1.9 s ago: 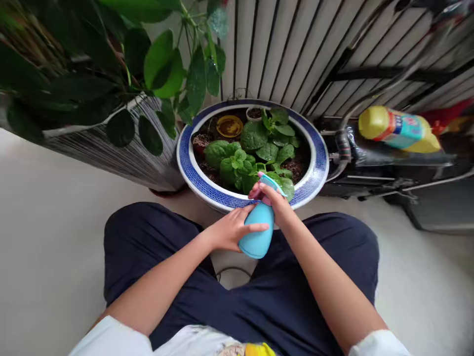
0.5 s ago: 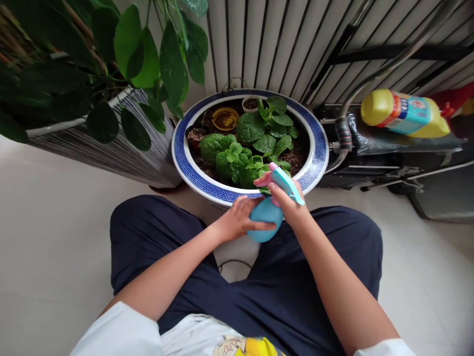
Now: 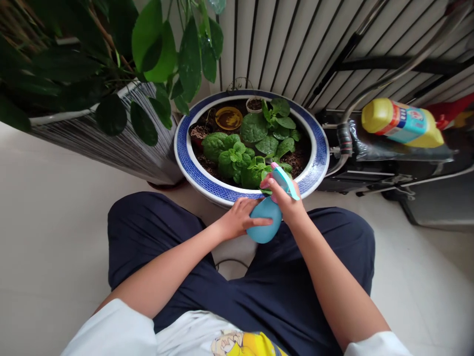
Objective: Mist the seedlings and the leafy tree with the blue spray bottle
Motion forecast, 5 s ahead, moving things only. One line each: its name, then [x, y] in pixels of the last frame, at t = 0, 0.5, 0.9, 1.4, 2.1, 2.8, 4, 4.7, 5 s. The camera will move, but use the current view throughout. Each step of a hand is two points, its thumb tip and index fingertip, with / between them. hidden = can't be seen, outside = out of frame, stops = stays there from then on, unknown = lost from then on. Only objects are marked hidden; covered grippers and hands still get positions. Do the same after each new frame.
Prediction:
blue spray bottle: [267, 212] [269, 214] [270, 223] [261, 239] [255, 233] [254, 241] stops
left hand: [257, 225]/[270, 222] [259, 242]/[275, 226] [258, 245]/[275, 235] [260, 268]/[257, 228] [252, 254]/[251, 221] [261, 240]/[258, 218] [265, 235]/[256, 218] [266, 233]/[255, 223] [266, 233]/[256, 223]
right hand: [267, 179]/[264, 183] [267, 185]/[265, 191] [262, 200]/[261, 201] [259, 226]/[262, 212] [248, 247]/[251, 228] [246, 254]/[249, 232] [248, 249]/[253, 228] [248, 250]/[253, 232] [248, 249]/[254, 232]

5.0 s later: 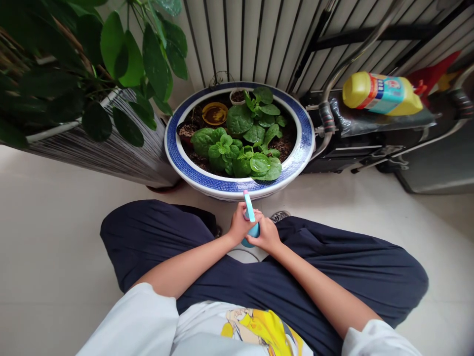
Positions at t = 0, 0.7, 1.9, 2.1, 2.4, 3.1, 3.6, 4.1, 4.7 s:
blue spray bottle: [251, 226] [252, 225] [248, 227] [248, 225] [246, 217] [247, 214] [246, 212] [245, 213] [229, 210]
left hand: [260, 216]/[251, 208] [261, 223]/[248, 201] [257, 224]/[247, 204] [257, 225]/[247, 203] [254, 217]/[245, 196] [256, 208]/[246, 195] [258, 204]/[246, 191] [255, 202]/[243, 188] [236, 197]/[224, 184]
right hand: [247, 233]/[250, 217] [250, 231]/[254, 216] [246, 232]/[245, 198] [244, 228]/[244, 198] [243, 221]/[241, 190] [242, 204]/[244, 189] [240, 201]/[243, 188] [239, 200]/[238, 187] [219, 202]/[217, 182]

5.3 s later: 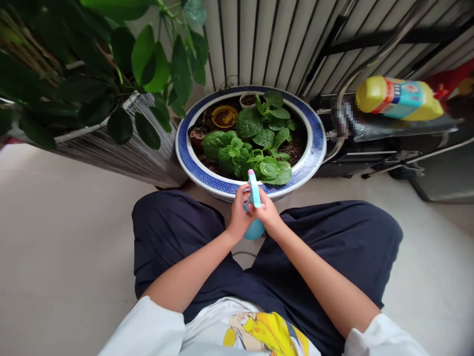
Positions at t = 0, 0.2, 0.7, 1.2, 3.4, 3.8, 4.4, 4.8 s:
blue spray bottle: [255, 214] [264, 216] [272, 213] [257, 214] [265, 228] [267, 231] [262, 227] [263, 231]
left hand: [265, 205]/[251, 188] [275, 207]/[263, 193] [283, 204]/[272, 190] [264, 201]/[252, 190] [258, 210]/[276, 222] [263, 214]/[274, 220] [259, 215]/[267, 219] [261, 217]/[270, 223]
right hand: [247, 205]/[247, 186] [257, 204]/[259, 191] [265, 202]/[269, 188] [244, 206]/[246, 186] [249, 204]/[251, 200] [251, 205]/[253, 207] [242, 208]/[244, 202] [247, 208]/[246, 208]

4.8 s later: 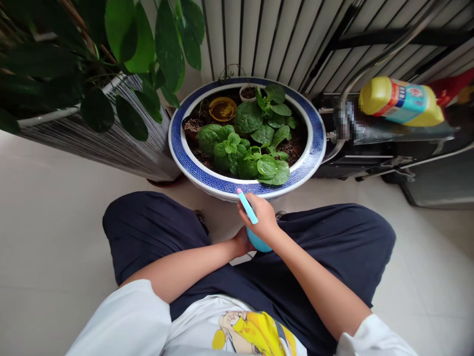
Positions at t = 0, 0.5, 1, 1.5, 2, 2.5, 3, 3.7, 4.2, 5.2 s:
blue spray bottle: [257, 231] [257, 228] [264, 229] [263, 230] [251, 229] [264, 205] [275, 205] [282, 214] [278, 212] [283, 206]
left hand: [256, 216]/[264, 223] [253, 212]/[264, 219] [262, 215]/[274, 223] [260, 217]/[271, 224] [250, 218]/[260, 220] [250, 209]/[257, 210] [252, 210]/[261, 215] [267, 226]/[280, 236] [263, 224]/[278, 238] [268, 214]/[274, 232]
right hand: [242, 208]/[241, 207] [246, 206]/[244, 203] [253, 202]/[253, 204] [250, 204]/[250, 206] [235, 212]/[233, 205] [262, 178]/[258, 167] [284, 166]/[283, 158] [279, 175]/[272, 168] [271, 175]/[266, 167] [288, 165]/[280, 160]

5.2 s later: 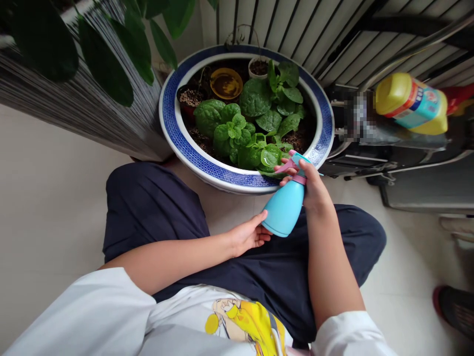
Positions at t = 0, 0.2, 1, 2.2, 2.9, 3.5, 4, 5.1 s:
blue spray bottle: [286, 202] [286, 202] [284, 201] [285, 201] [284, 203] [280, 205] stops
left hand: [268, 209]/[271, 227] [268, 209]/[270, 226] [265, 209]/[267, 224] [264, 211]/[269, 223] [264, 210]/[268, 224] [262, 209]/[271, 228] [261, 216]/[274, 236] [263, 214]/[275, 234]
right hand: [299, 159]/[289, 152] [300, 159]/[289, 152] [295, 158]/[284, 152] [299, 159]/[288, 150] [296, 164]/[280, 152] [284, 164]/[274, 156] [272, 170]/[259, 164] [273, 170]/[261, 163]

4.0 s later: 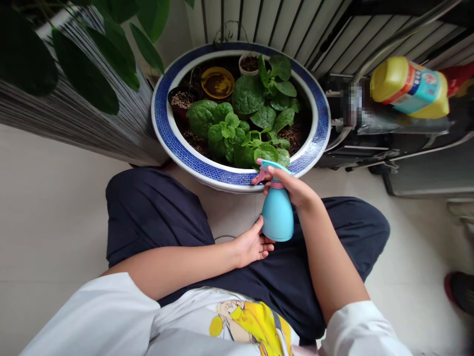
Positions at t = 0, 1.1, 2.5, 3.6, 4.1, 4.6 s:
blue spray bottle: [277, 206] [278, 205] [259, 227] [249, 225] [251, 225] [266, 235]
right hand: [267, 168]/[254, 162] [268, 167]/[256, 161] [236, 197]/[239, 207] [227, 197]/[229, 204] [236, 193]/[236, 201] [256, 199]/[256, 209]

